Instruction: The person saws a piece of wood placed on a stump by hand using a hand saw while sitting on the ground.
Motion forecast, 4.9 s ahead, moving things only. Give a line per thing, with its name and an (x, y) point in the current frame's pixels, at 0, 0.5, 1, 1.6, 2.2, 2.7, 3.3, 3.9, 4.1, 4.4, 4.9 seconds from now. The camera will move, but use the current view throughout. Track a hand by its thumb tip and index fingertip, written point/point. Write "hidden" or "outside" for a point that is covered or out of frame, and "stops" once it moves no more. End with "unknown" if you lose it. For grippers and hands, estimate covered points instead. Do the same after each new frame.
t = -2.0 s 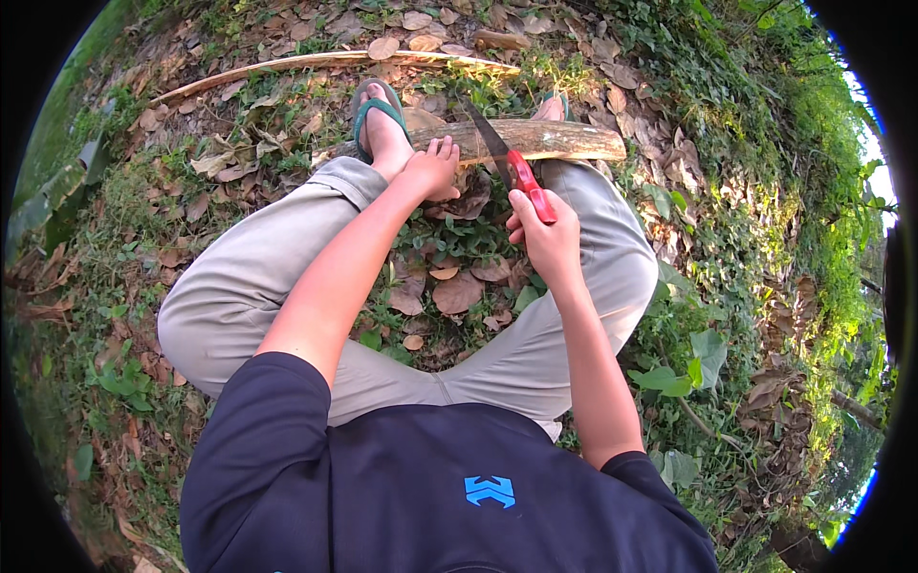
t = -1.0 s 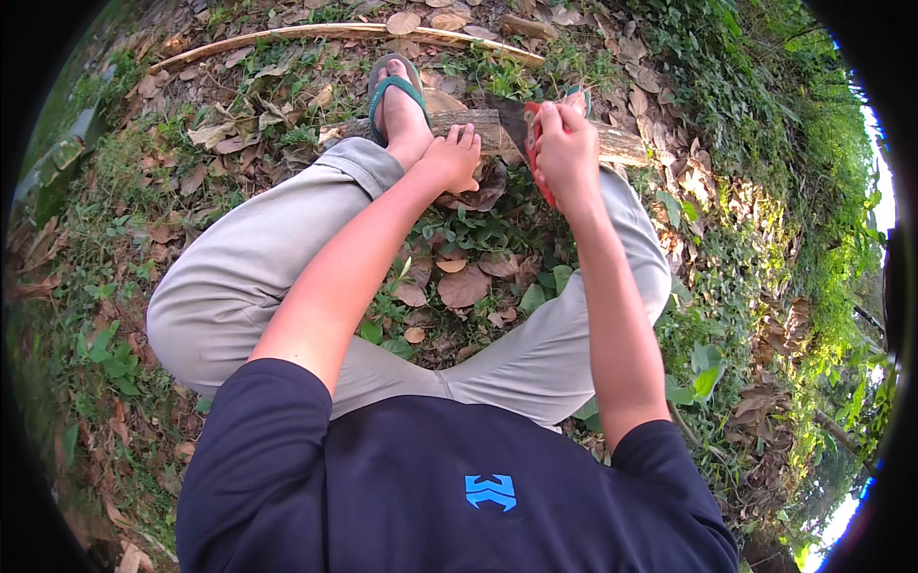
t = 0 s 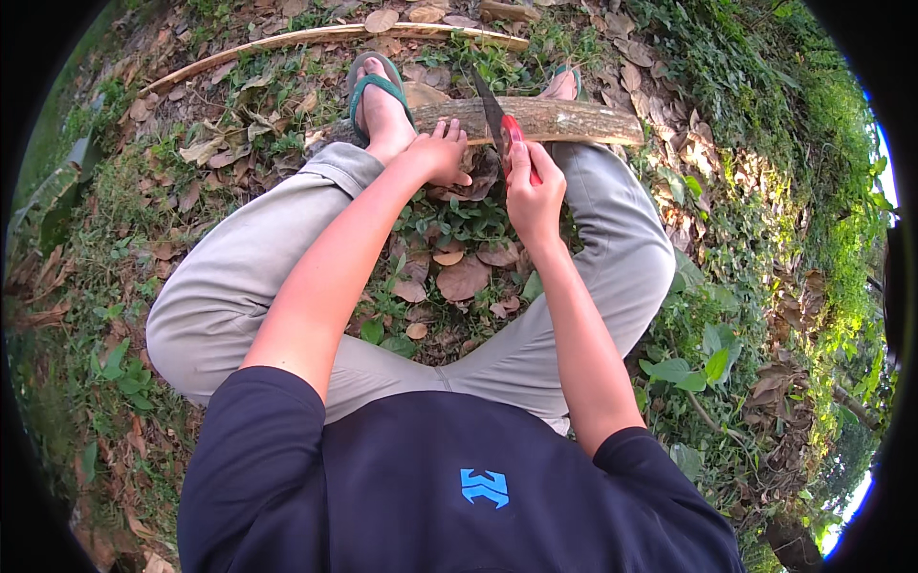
hand saw with red handle: (502, 129) (498, 147) (528, 136) (518, 135) (517, 178) (522, 172) (515, 116) (530, 183) (528, 168) (516, 177) (500, 114)
right hand: (516, 146)/(508, 154) (510, 188)/(502, 192) (546, 162)/(533, 171) (542, 115)/(531, 140) (533, 230)/(521, 236) (548, 220)/(533, 229) (535, 87)/(524, 113) (543, 242)/(532, 244) (549, 224)/(536, 228) (534, 229)/(521, 232) (514, 133)/(509, 145)

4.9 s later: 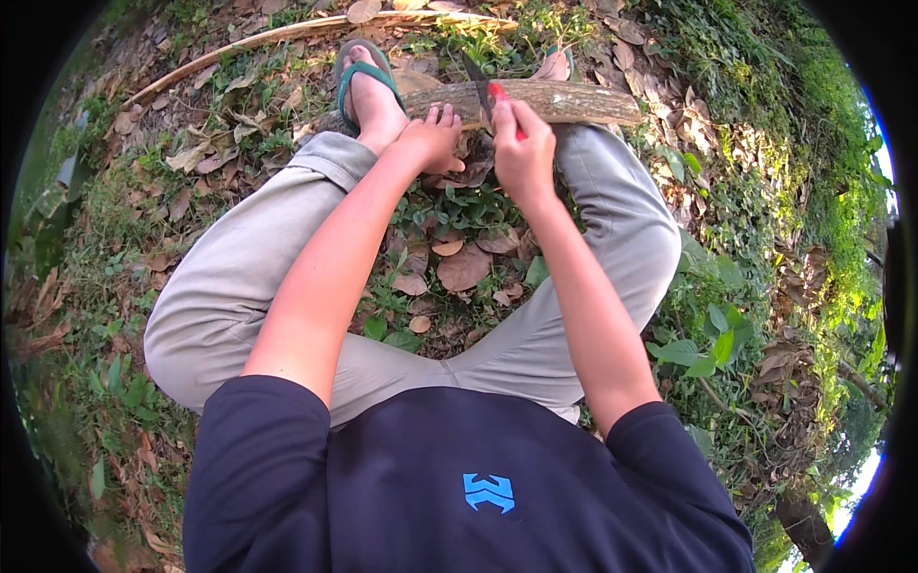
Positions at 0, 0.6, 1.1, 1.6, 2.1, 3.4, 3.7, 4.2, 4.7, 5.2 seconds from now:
hand saw with red handle: (489, 93) (509, 115) (511, 125) (515, 137) (489, 108) (505, 150) (488, 113) (498, 116) (524, 161) (522, 162)
thick split log with bark: (476, 105) (468, 106) (473, 104) (465, 108) (470, 106) (466, 106) (462, 81) (476, 87) (491, 110) (491, 110)
left hand: (457, 167)/(456, 116) (456, 169)/(452, 119) (455, 167)/(453, 117) (456, 168)/(452, 117) (456, 168)/(451, 118) (455, 167)/(454, 117) (453, 163)/(453, 145) (436, 161)/(436, 151) (385, 111)/(396, 79) (252, 98)/(254, 87)
right hand: (506, 112)/(501, 124) (543, 129)/(529, 134) (534, 163)/(523, 175) (541, 149)/(532, 173) (498, 146)/(488, 149) (531, 191)/(520, 202) (497, 162)/(495, 163) (500, 156)/(495, 158) (532, 196)/(522, 202) (545, 202)/(533, 213)

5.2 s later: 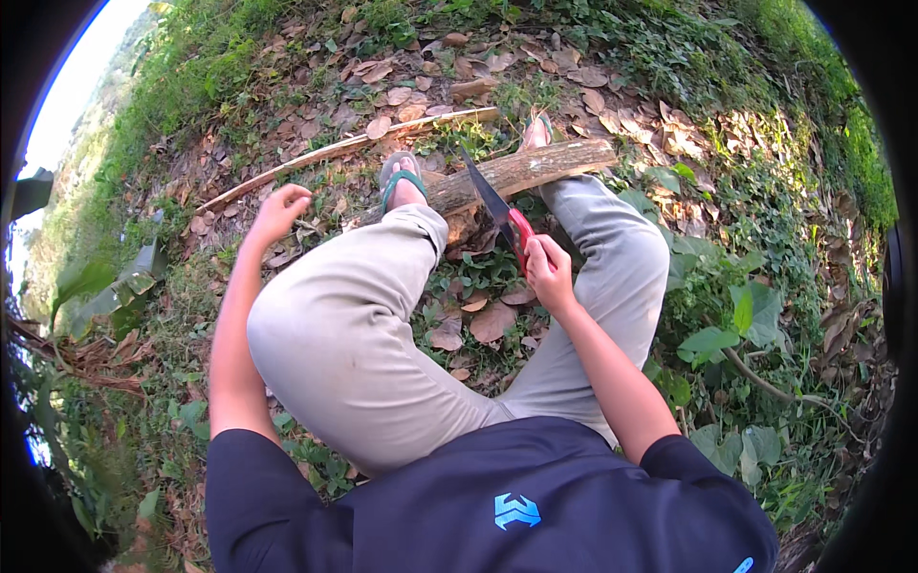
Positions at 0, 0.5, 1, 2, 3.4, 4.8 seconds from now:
hand saw with red handle: (503, 215) (490, 219) (470, 190) (468, 181) (484, 217) (474, 193)
left hand: (307, 201)/(307, 193) (381, 205)/(379, 213) stops
right hand: (531, 242)/(524, 254) (509, 262)/(505, 271) (499, 203)/(494, 219) (481, 161)/(478, 182) (512, 249)/(508, 261) (488, 224)/(487, 228)

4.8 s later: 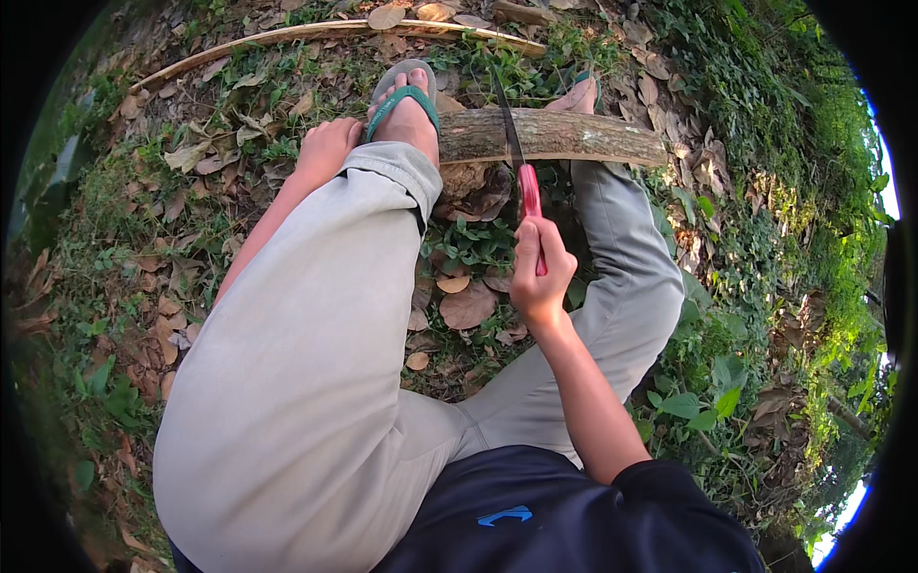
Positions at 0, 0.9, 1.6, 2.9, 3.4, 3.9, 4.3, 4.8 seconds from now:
hand saw with red handle: (521, 163) (541, 212) (522, 153) (538, 203) (548, 192) (509, 163) (514, 120) (536, 187)
right hand: (529, 216)/(521, 217) (555, 283)/(546, 284) (546, 199)/(531, 206) (554, 276)/(546, 278) (585, 208)/(567, 230) (510, 216)/(508, 216) (541, 147)/(538, 156) (553, 251)/(541, 257)

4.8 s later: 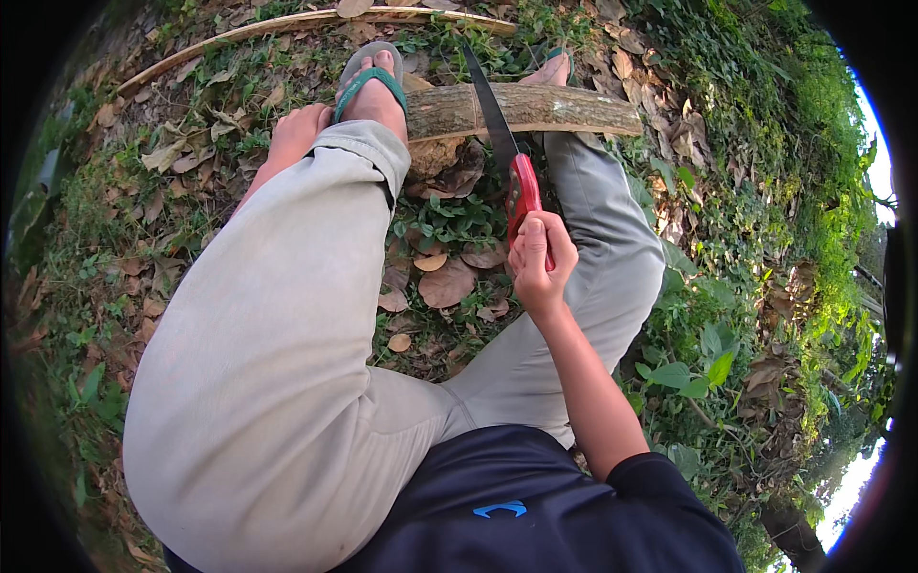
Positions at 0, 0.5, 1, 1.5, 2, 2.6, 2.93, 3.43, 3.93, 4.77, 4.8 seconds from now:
hand saw with red handle: (509, 158) (498, 145) (496, 142) (501, 152) (523, 75) (509, 167) (514, 205) (501, 132) (498, 100) (483, 105) (484, 110)
right hand: (528, 221)/(518, 228) (507, 203)/(501, 211) (513, 195)/(504, 200) (514, 210)/(505, 213) (565, 92)/(550, 105) (517, 234)/(508, 239) (528, 272)/(517, 278) (517, 184)/(507, 191) (513, 123)/(507, 138) (516, 109)/(502, 126) (522, 121)/(507, 136)

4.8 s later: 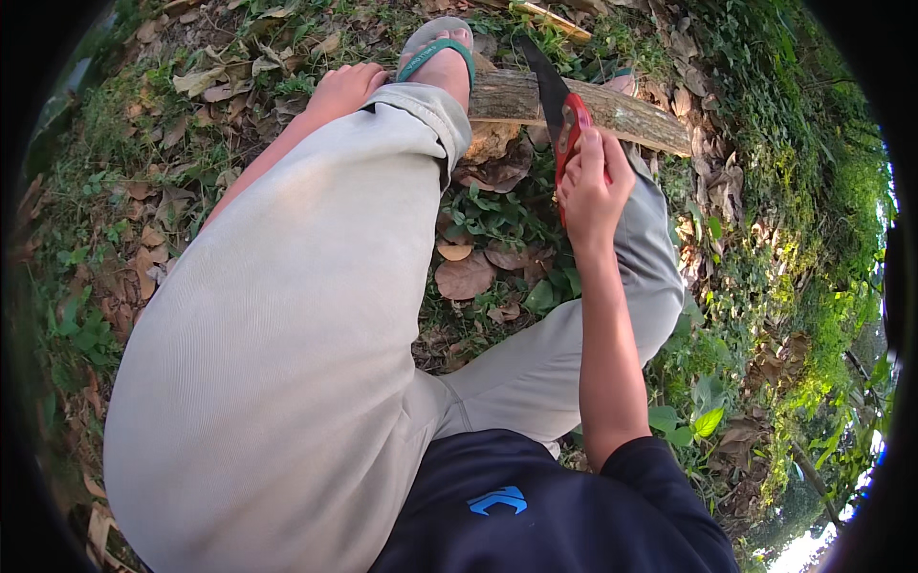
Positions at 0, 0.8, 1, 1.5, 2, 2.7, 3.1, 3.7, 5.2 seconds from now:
hand saw with red handle: (561, 112) (571, 130) (589, 144) (559, 103) (604, 164) (598, 124) (556, 96) (618, 161) (590, 156)
right hand: (597, 135)/(577, 145) (605, 155)/(584, 172) (636, 147)/(617, 172) (577, 133)/(559, 141) (618, 238)/(599, 241) (656, 107)/(642, 136) (571, 125)/(556, 130) (674, 175)/(654, 198) (601, 216)/(585, 221)

